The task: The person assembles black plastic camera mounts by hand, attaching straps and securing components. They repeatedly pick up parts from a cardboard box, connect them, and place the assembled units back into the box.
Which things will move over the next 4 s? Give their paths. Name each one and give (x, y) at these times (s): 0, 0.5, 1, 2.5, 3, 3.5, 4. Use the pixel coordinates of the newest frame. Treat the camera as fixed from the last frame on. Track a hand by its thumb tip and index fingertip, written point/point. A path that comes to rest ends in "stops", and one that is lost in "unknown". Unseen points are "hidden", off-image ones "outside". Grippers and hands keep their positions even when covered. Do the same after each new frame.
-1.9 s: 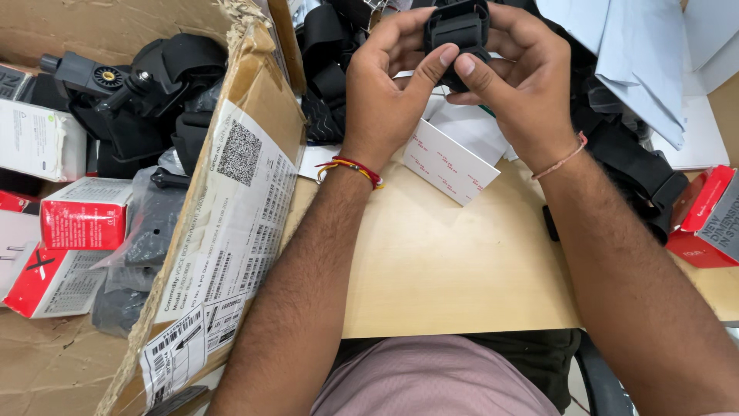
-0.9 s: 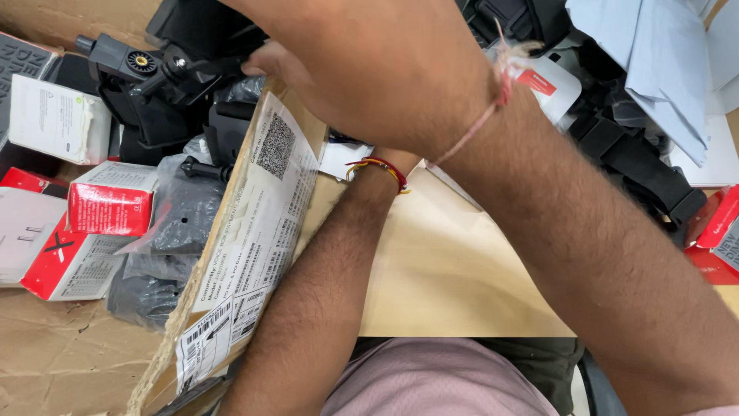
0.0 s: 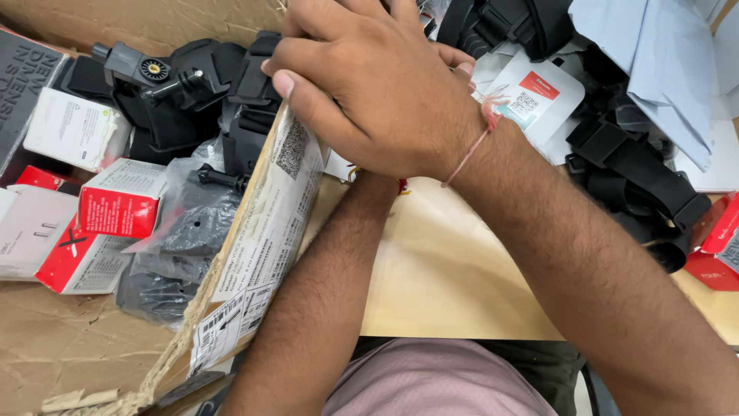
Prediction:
black strap mount with thumbscrew: (508, 23) (508, 23) hidden (504, 42) (476, 35) (461, 54) (492, 55)
left hand: (474, 72)/(478, 67) (466, 75)/(468, 73) (462, 58)/(465, 57) (480, 80)/outside (463, 47)/(427, 1) (453, 54)/(442, 9) (461, 58)/(429, 9)
right hand: (294, 86)/(292, 75) (284, 83)/(283, 69) (465, 24)/(461, 21) (518, 42)/(520, 27) (477, 55)/(520, 8) (493, 54)/(490, 18) (515, 42)/(529, 7)

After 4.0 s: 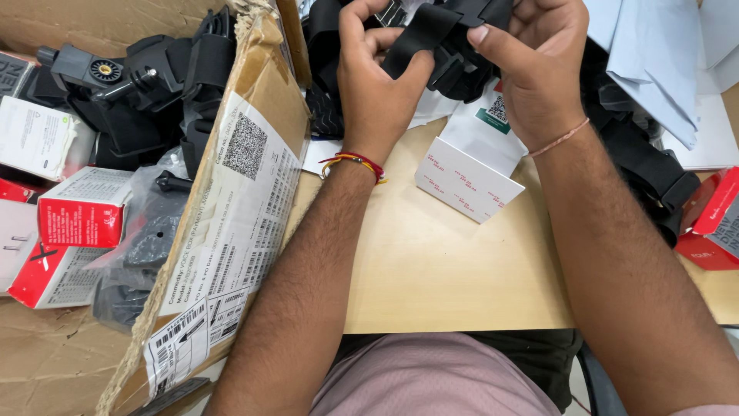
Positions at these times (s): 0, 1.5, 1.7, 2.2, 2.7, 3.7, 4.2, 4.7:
black strap mount with thumbscrew: (453, 49) (461, 56) (472, 55) (477, 54) (475, 62) (457, 70) (449, 73) (469, 64)
left hand: (427, 53)/(389, 4) (448, 73)/(417, 15) (440, 84)/(429, 7) (426, 75)/(425, 27) (448, 72)/(445, 51) (407, 40)/(398, 32) (411, 46)/(399, 29) (413, 40)/(414, 28)
right hand: (476, 34)/outside (519, 3)/(504, 3) outside/(541, 2) outside/(562, 12) (534, 5)/(521, 31) (497, 87)/(461, 48) (482, 70)/(487, 74) (530, 16)/(500, 19)

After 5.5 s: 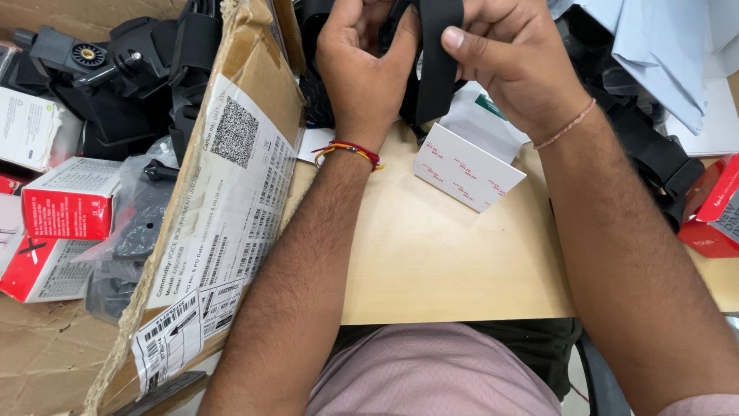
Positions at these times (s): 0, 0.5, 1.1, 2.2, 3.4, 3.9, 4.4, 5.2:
black strap mount with thumbscrew: (430, 49) (429, 50) (438, 58) (433, 64) (425, 53) (420, 34) (427, 53) (433, 47)
left hand: (414, 10)/outside (402, 20)/(399, 9) (415, 7)/outside (429, 14)/outside (409, 4)/outside outside (402, 7)/outside outside
right hand: (446, 37)/(443, 39) (431, 55)/outside (433, 36)/(475, 10) (436, 20)/(441, 6) (447, 20)/outside (424, 43)/(453, 1) (439, 55)/(434, 38) (436, 68)/(418, 30)

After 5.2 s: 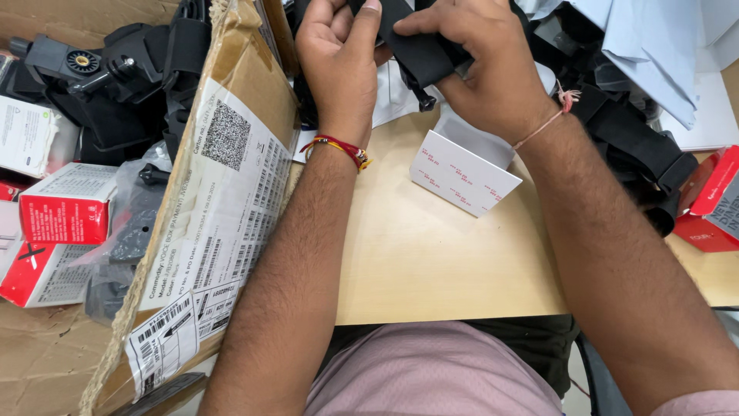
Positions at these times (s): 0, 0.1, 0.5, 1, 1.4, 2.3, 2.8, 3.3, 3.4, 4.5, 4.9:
black strap mount with thumbscrew: (423, 49) (422, 50) (422, 48) (429, 34) (433, 29) (404, 46) (401, 52) (406, 54) (408, 51) (418, 35) (424, 32)
left hand: (370, 2)/outside (374, 2)/outside (390, 22)/(393, 1) (391, 24)/(408, 11) (426, 14)/(415, 14) (355, 7)/(380, 5) (365, 13)/(396, 27) (385, 23)/(434, 24) (392, 24)/(441, 21) (437, 45)/outside (452, 47)/outside
right hand: (427, 69)/(407, 32) (425, 71)/(405, 36) (423, 68)/(416, 44) (418, 62)/(440, 10) (423, 54)/(458, 18) (421, 48)/(429, 34) (411, 69)/(415, 57) (418, 56)/(457, 39) (424, 50)/(462, 50) (448, 54)/(446, 4) (463, 36)/(441, 5)

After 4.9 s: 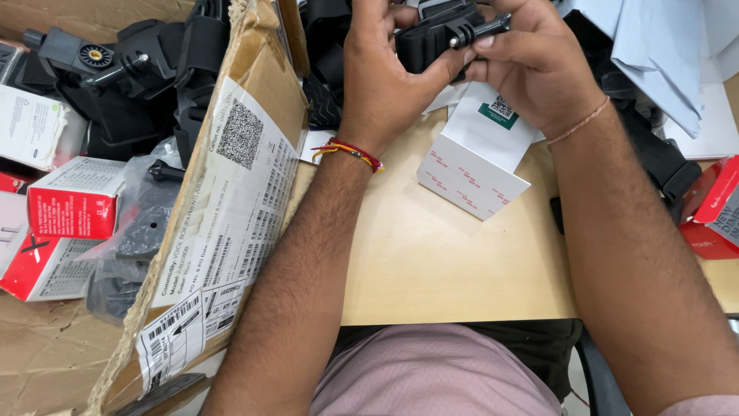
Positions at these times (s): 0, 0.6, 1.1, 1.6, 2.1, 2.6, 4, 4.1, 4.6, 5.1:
black strap mount with thumbscrew: (441, 35) (441, 24) (440, 25) (435, 12) (306, 16) (41, 99) (153, 152) stops
left hand: (469, 51)/outside (439, 27)/outside (439, 28)/outside (430, 23)/outside (374, 11)/(401, 0) (408, 22)/(413, 11) (415, 25)/(421, 13) (418, 25)/(420, 15) (421, 34)/(420, 21) (425, 35)/(422, 22)
right hand: (481, 41)/(460, 9) (474, 33)/(479, 3) (461, 43)/outside (441, 33)/outside (348, 38)/outside (95, 104)/outside (271, 37)/(272, 36) outside (486, 26)/outside (505, 22)/outside

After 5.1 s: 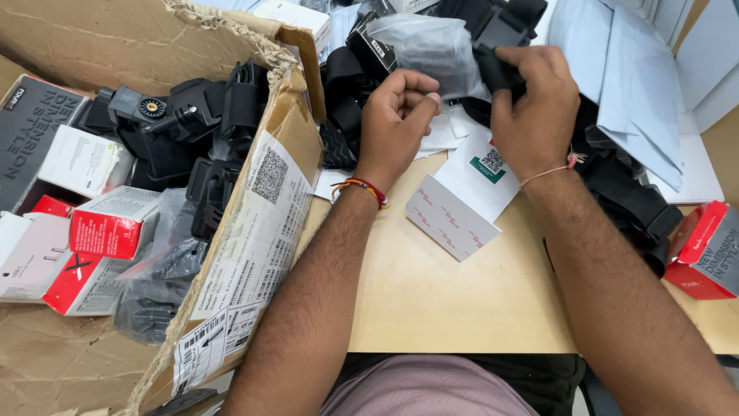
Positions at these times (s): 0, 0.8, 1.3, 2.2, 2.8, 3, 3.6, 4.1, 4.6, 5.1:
black head strap mount with buckles: (503, 49) (518, 67) (521, 62) (473, 74) (457, 77) (458, 77) (456, 86) (455, 84) (463, 82) (466, 86)
left hand: (436, 96)/(433, 86) (420, 105)/(423, 58) (469, 109)/(466, 84) (427, 94)/(438, 50) (417, 75)/(428, 49) (432, 78)/(444, 59) (439, 76)/(447, 53) (444, 83)/(445, 67) (444, 79)/(441, 61) (456, 86)/(452, 76)
right hand: (503, 88)/(503, 60) (553, 52)/(570, 44) (543, 63)/(570, 50) (490, 85)/(507, 56) (468, 93)/(481, 93) (464, 97)/(474, 94) (476, 109)/(484, 99) (482, 108)/(474, 93) (491, 76)/(516, 37) (491, 72)/(481, 69)

